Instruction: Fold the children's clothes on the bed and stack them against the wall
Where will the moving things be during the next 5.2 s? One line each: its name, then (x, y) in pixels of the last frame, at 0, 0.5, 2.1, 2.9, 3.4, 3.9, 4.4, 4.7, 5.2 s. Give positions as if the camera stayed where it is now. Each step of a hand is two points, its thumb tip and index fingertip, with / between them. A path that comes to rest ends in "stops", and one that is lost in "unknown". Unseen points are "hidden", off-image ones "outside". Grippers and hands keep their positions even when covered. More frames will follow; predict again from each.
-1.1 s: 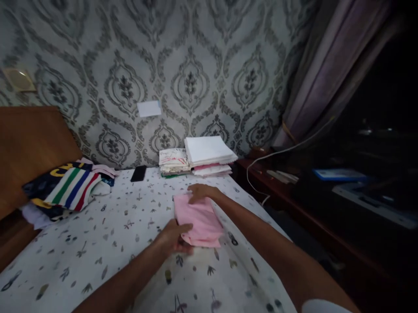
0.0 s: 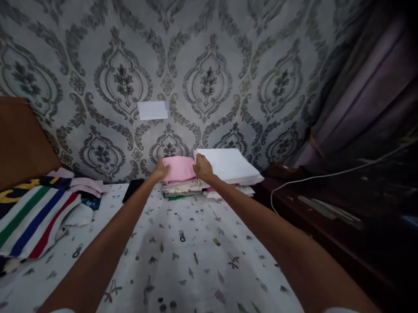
multicolored striped T-shirt: (36, 219) (36, 219) (27, 212) outside outside outside outside (98, 246) outside
left hand: (169, 164)/(165, 157) (167, 166)/(160, 161) (65, 216)/(68, 208) (36, 311)/(52, 306) (43, 295)/(42, 288) outside/(53, 308) outside/(85, 299) outside/(68, 309) outside
right hand: (196, 165)/(194, 159) (184, 162)/(181, 152) (176, 166)/(175, 161) (141, 288)/(145, 281) (186, 301)/(184, 296) (100, 286)/(69, 276) (75, 272)/(74, 264) (42, 277)/(30, 249) outside/(50, 293)

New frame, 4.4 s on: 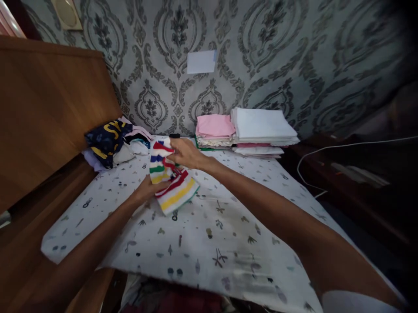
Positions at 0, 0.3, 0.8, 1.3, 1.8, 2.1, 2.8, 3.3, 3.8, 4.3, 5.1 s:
multicolored striped T-shirt: (170, 178) (194, 132) (190, 179) (176, 200) (177, 202) (178, 193) (186, 195) (185, 209) (185, 195) (185, 193) (179, 191)
left hand: (171, 182)/(168, 175) (159, 177)/(162, 175) (171, 208)/(176, 196) (137, 177)/(136, 174) (149, 189)/(151, 187) (147, 170)/(145, 170) (153, 170)/(154, 167) (149, 166)/(148, 165) (155, 156)/(150, 156) (154, 175)/(150, 165) (144, 196)/(139, 194)
right hand: (168, 156)/(167, 154) (207, 110)/(205, 99) (198, 138)/(194, 129) (232, 185)/(234, 185) (215, 193)/(212, 193) (212, 169)/(213, 169) (231, 224)/(225, 227) (213, 181)/(211, 185) (207, 147)/(209, 148) (229, 195)/(231, 192) (238, 218)/(238, 221)

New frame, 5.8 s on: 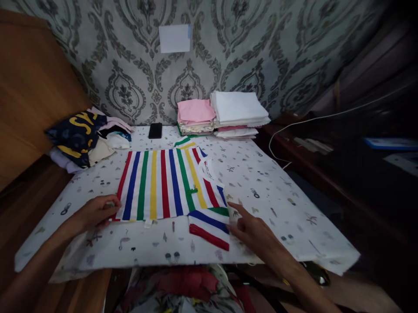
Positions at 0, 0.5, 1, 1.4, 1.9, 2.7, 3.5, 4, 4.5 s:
multicolored striped T-shirt: (167, 184) (168, 184) (167, 187) (167, 190) stops
left hand: (124, 207)/(119, 209) (162, 174)/(158, 164) (141, 165)/(136, 157) (139, 155)/(139, 151) (139, 152)/(139, 154) (132, 164)/(134, 164) (150, 163)/(150, 158) (132, 170)/(127, 161) unknown
right hand: (228, 222)/(226, 204) (183, 185)/(183, 174) (186, 172)/(185, 165) (199, 145)/(197, 144) (189, 137)/(190, 138) (208, 164)/(209, 166) (190, 162)/(188, 156) (195, 167)/(197, 158) (234, 231)/(218, 225)

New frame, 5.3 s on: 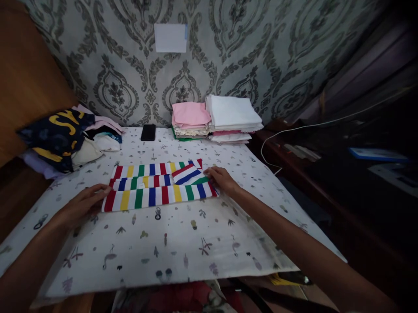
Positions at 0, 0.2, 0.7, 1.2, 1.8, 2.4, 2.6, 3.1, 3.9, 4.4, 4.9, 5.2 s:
multicolored striped T-shirt: (160, 184) (160, 186) (160, 185) (161, 184) (162, 183) (164, 183) (164, 183) (164, 182) (181, 183) stops
left hand: (116, 192)/(114, 192) (119, 196)/(115, 189) (117, 186)/(117, 182) (119, 182)/(116, 179) (137, 192)/(137, 176) (120, 168)/(114, 169) (119, 169)/(114, 168) (124, 162)/(121, 161) (166, 178)/(163, 179) (168, 165)/(170, 165) (171, 162)/(171, 163) (166, 166)/(168, 165)
right hand: (204, 169)/(204, 173) (203, 178)/(203, 173) (212, 185)/(211, 173) (211, 187)/(205, 181) (180, 187)/(182, 172) (102, 216)/(107, 206) (106, 212)/(104, 202) (113, 205)/(108, 206) (169, 191)/(174, 191) (173, 198)/(172, 190) (182, 194)/(174, 189) (178, 196)/(175, 193)

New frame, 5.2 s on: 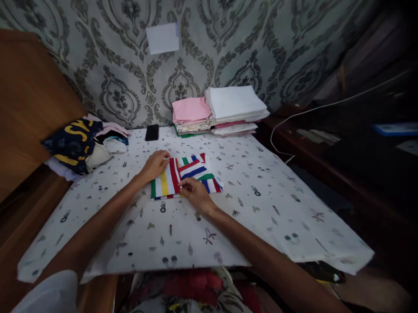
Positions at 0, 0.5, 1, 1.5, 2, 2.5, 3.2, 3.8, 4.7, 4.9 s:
multicolored striped T-shirt: (183, 177) (180, 177) (181, 176) (182, 176) (182, 176) (207, 171) (205, 174) (202, 172) (202, 175) (201, 167)
left hand: (168, 162)/(170, 161) (150, 194)/(159, 184) (158, 181)/(161, 171) (151, 162)/(153, 161) (157, 177)/(152, 177) (204, 155)/(200, 152) (204, 165)/(203, 158) (209, 187)/(210, 173) (195, 178)/(187, 174) (188, 169)/(186, 167)
right hand: (181, 190)/(178, 187) (180, 188)/(176, 185) (167, 172)/(163, 165) (160, 173)/(167, 163) (176, 155)/(173, 150) (213, 150)/(199, 151) (211, 152)/(204, 153) (212, 167)/(204, 161) (199, 163)/(199, 156) (204, 155)/(206, 152)

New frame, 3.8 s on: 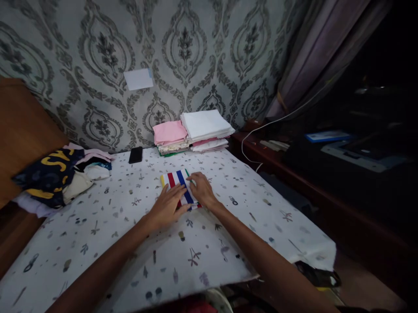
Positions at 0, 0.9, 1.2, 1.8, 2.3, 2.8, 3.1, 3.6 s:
multicolored striped T-shirt: (180, 190) (181, 192) (178, 185) (171, 122) (168, 129) (164, 130) stops
navy garment with yellow letters: (48, 175) (48, 175) (48, 175) (48, 175) (48, 175) (53, 166) (156, 212) (152, 252)
left hand: (188, 203)/(189, 189) (175, 196)/(169, 193) (167, 187)/(166, 186) (161, 123)/(155, 121) (153, 151)/(153, 143) (49, 178)/(56, 177) (114, 188)/(114, 195) (107, 175)/(110, 176)
right hand: (191, 183)/(184, 178) (180, 180)/(180, 174) (183, 172)/(185, 170) (182, 126)/(184, 122) (162, 135)/(165, 127) (159, 146)/(158, 143) (128, 187)/(120, 181) (107, 197)/(107, 185)

